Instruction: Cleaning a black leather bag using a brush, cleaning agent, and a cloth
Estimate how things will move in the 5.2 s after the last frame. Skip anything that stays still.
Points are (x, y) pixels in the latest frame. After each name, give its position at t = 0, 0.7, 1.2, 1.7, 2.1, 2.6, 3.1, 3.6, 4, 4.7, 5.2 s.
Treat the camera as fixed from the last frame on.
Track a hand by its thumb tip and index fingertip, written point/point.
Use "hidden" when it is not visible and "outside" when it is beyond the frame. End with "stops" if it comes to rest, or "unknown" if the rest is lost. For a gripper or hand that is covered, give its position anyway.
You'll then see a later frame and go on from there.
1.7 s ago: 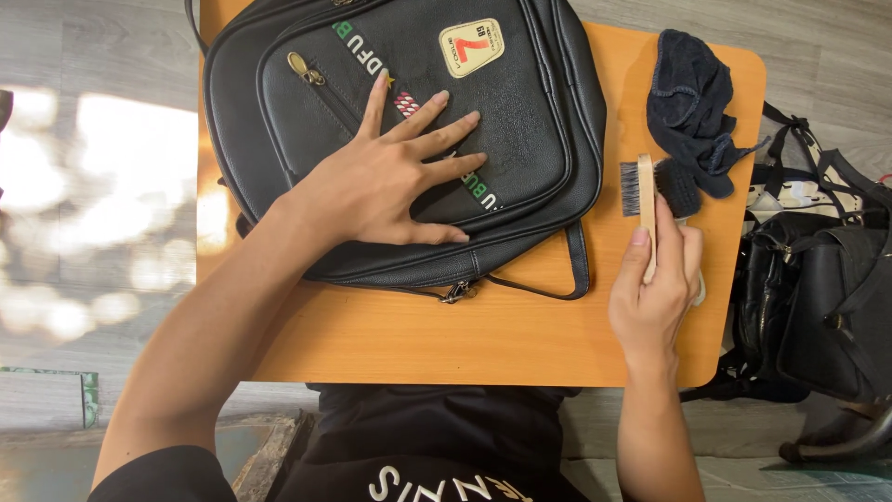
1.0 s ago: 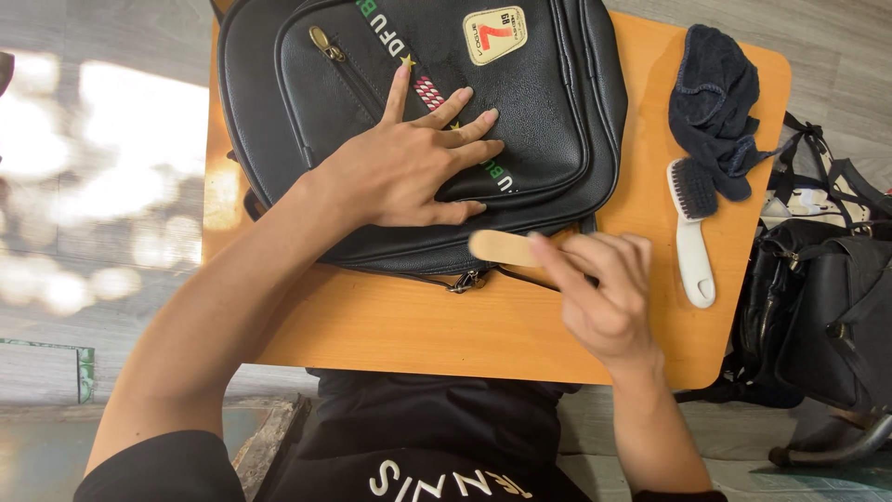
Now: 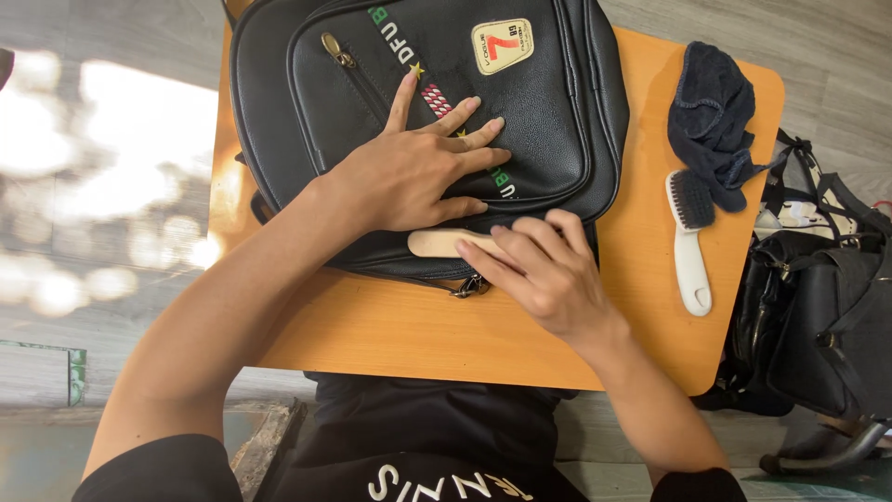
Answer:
black leather backpack: (425, 125) (426, 120) (440, 118) (432, 120) (432, 117) (442, 114) (433, 118) stops
wooden brush: (467, 245) (709, 212) (499, 234) (567, 221) (687, 204) (666, 228) (634, 243) stops
dark navy cloth: (712, 123) (712, 123) (712, 123) (712, 123) (712, 123) (712, 123) (712, 123) (721, 92) (554, 232) (523, 235) (467, 236)
left hand: (483, 204)/(508, 151) (487, 203)/(509, 152) (489, 205)/(510, 154) (488, 205)/(512, 155) (487, 206)/(512, 153) (499, 235)/(518, 153) (499, 212)/(511, 137) (498, 211)/(508, 139) (482, 206)/(507, 142) (484, 209)/(500, 141) (466, 206)/(502, 142)
right hand: (491, 250)/(463, 243) (706, 224)/(728, 196) (521, 231)/(493, 227) (595, 212)/(559, 215) (724, 198)/(684, 203) (658, 255)/(660, 224) (684, 228)/(718, 198) (739, 124)/(754, 76) (549, 253)/(559, 222) (564, 241)/(528, 221) (431, 270)/(416, 237)

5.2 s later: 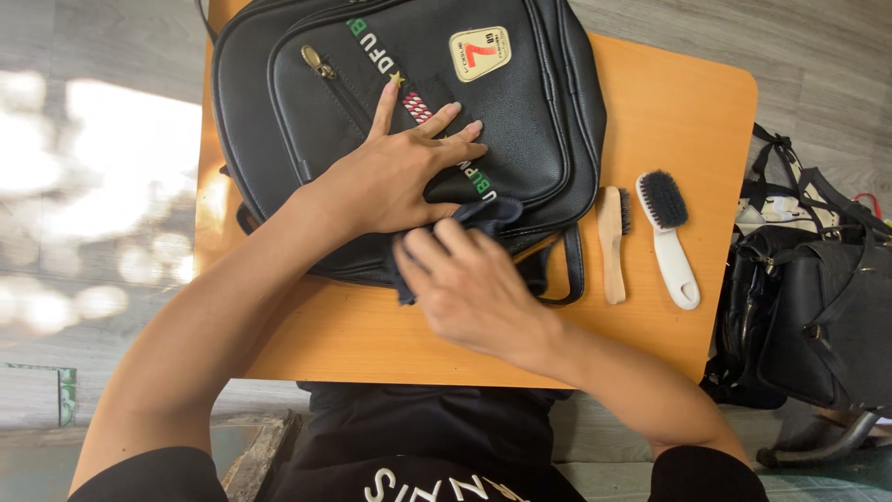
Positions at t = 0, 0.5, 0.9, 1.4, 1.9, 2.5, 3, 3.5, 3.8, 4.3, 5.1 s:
black leather backpack: (408, 128) (412, 128) (407, 129) (408, 128) (413, 126) (412, 125) (414, 123) (412, 123) (433, 116) (433, 116) (420, 122)
dark navy cloth: (453, 240) (457, 253) (544, 232) (470, 245) (390, 255) (535, 226) (473, 247) (634, 214) (575, 219) (551, 175) (703, 106)
left hand: (451, 211)/(484, 147) (468, 219)/(484, 147) (472, 222)/(482, 146) (463, 204)/(484, 146) (450, 170)/(485, 148) (450, 168)/(485, 147) (454, 170)/(486, 149) (452, 169)/(484, 148) (501, 310)/(545, 150) (498, 273)/(553, 168) (511, 237)/(533, 167)
right hand: (417, 274)/(401, 243) (490, 265)/(449, 238) (612, 237)/(561, 201) (485, 266)/(448, 229) (423, 261)/(388, 242) (572, 239)/(547, 216) (507, 251)/(492, 240) (711, 199)/(688, 191) (626, 224)/(622, 210) (526, 220)/(602, 138) (705, 158)/(764, 108)

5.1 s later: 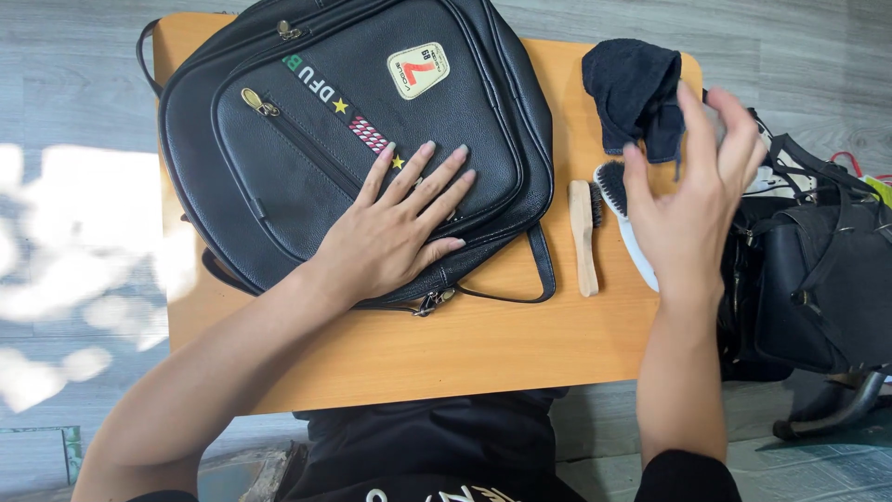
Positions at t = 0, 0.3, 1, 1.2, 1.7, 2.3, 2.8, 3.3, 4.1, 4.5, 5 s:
black leather backpack: (355, 146) (356, 144) (330, 130) (329, 129) (326, 127) (333, 156) (338, 148) (331, 147) stops
wooden brush: (584, 236) (584, 236) (584, 236) (584, 236) (584, 236) (591, 234) (580, 226) (524, 242) (531, 261) (516, 274) (523, 262)
white plastic brush: (624, 223) (624, 223) (632, 217) (644, 208) (634, 216) stops
left hand: (464, 245)/(474, 175) (453, 238)/(473, 184) (395, 229)/(433, 200) (392, 231)/(432, 202) (360, 235)/(410, 202) (366, 281)/(416, 263) (454, 274)/(461, 214) (432, 225)/(458, 177) stops
right hand: (637, 146)/(679, 92) (585, 254)/(614, 228) (619, 236)/(646, 216) (639, 228)/(647, 216) (626, 227)/(662, 204) (581, 251)/(599, 248) (575, 244)/(603, 204) (539, 252)/(520, 225) (540, 280)/(526, 242) (531, 288)/(511, 255) (546, 276)/(530, 246)

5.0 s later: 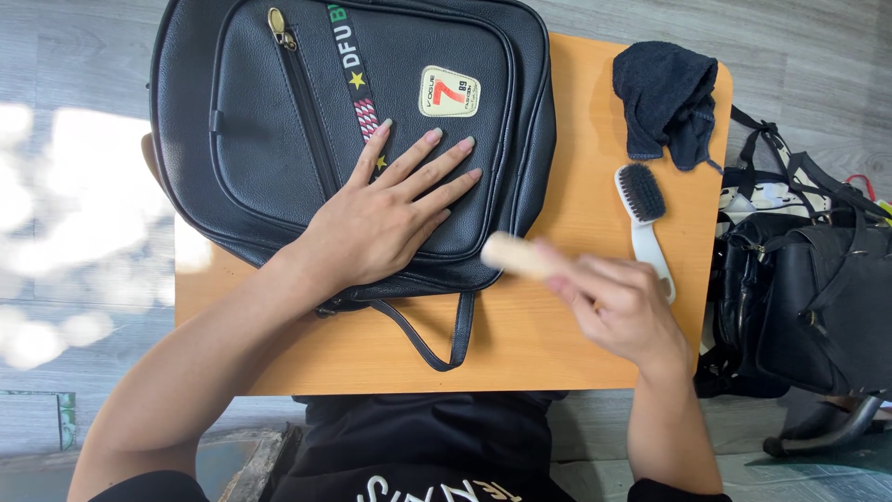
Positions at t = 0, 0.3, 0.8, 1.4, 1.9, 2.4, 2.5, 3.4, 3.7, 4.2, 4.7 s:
black leather backpack: (351, 135) (351, 136) (353, 136) (354, 135) (363, 132) (364, 131) (363, 129) (363, 147) (363, 152) (360, 149) (358, 145)
wooden brush: (538, 264) (545, 250) (543, 253) (529, 290) (525, 231) (524, 232) (522, 233) (489, 265) (524, 233) (500, 261) (516, 234)
left hand: (446, 216)/(478, 173) (446, 217)/(478, 175) (446, 217)/(478, 175) (447, 216)/(480, 173) (451, 216)/(478, 155) (459, 192)/(477, 146) (457, 190)/(476, 144) (453, 196)/(475, 148) (455, 196)/(475, 143) (468, 187)/(477, 130) (467, 186)/(480, 129)
right hand: (560, 279)/(547, 248) (557, 264)/(551, 230) (563, 266)/(551, 235) (548, 296)/(519, 267) (555, 208)/(520, 209) (526, 252)/(521, 201) (525, 254)/(518, 202) (499, 254)/(507, 242) (552, 213)/(553, 210) (524, 235)/(530, 233) (542, 210)/(545, 207)

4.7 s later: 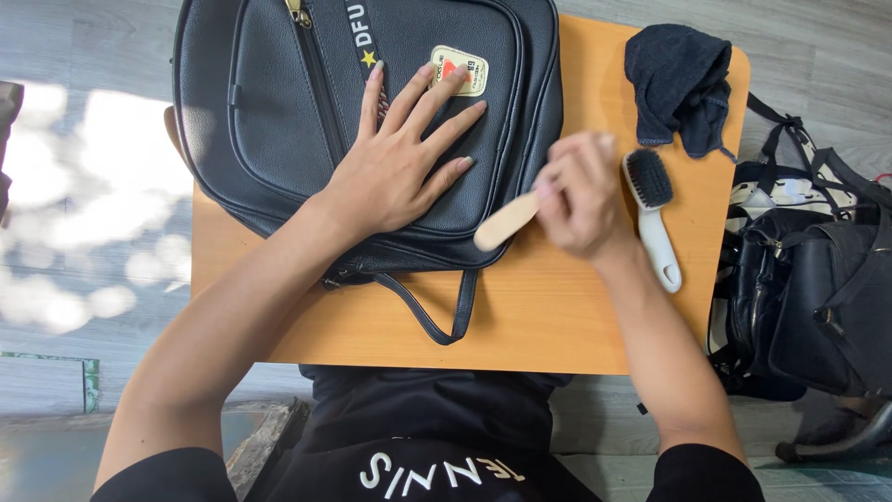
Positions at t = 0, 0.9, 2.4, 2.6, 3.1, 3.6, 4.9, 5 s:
wooden brush: (519, 212) (512, 227) (556, 180) (535, 203) (540, 196) stops
right hand: (543, 186)/(548, 184) (537, 198)/(538, 206) (591, 155)/(583, 167) (566, 173)/(559, 182) (572, 166)/(564, 177) stops

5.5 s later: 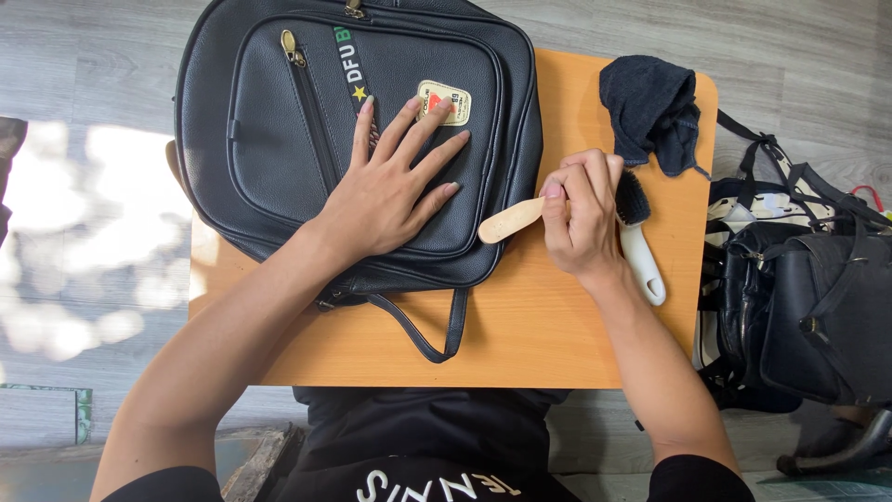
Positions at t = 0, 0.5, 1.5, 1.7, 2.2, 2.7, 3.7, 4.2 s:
wooden brush: (527, 213) (532, 206) (537, 204) stops
right hand: (557, 187)/(550, 199) (563, 176)/(556, 191) stops

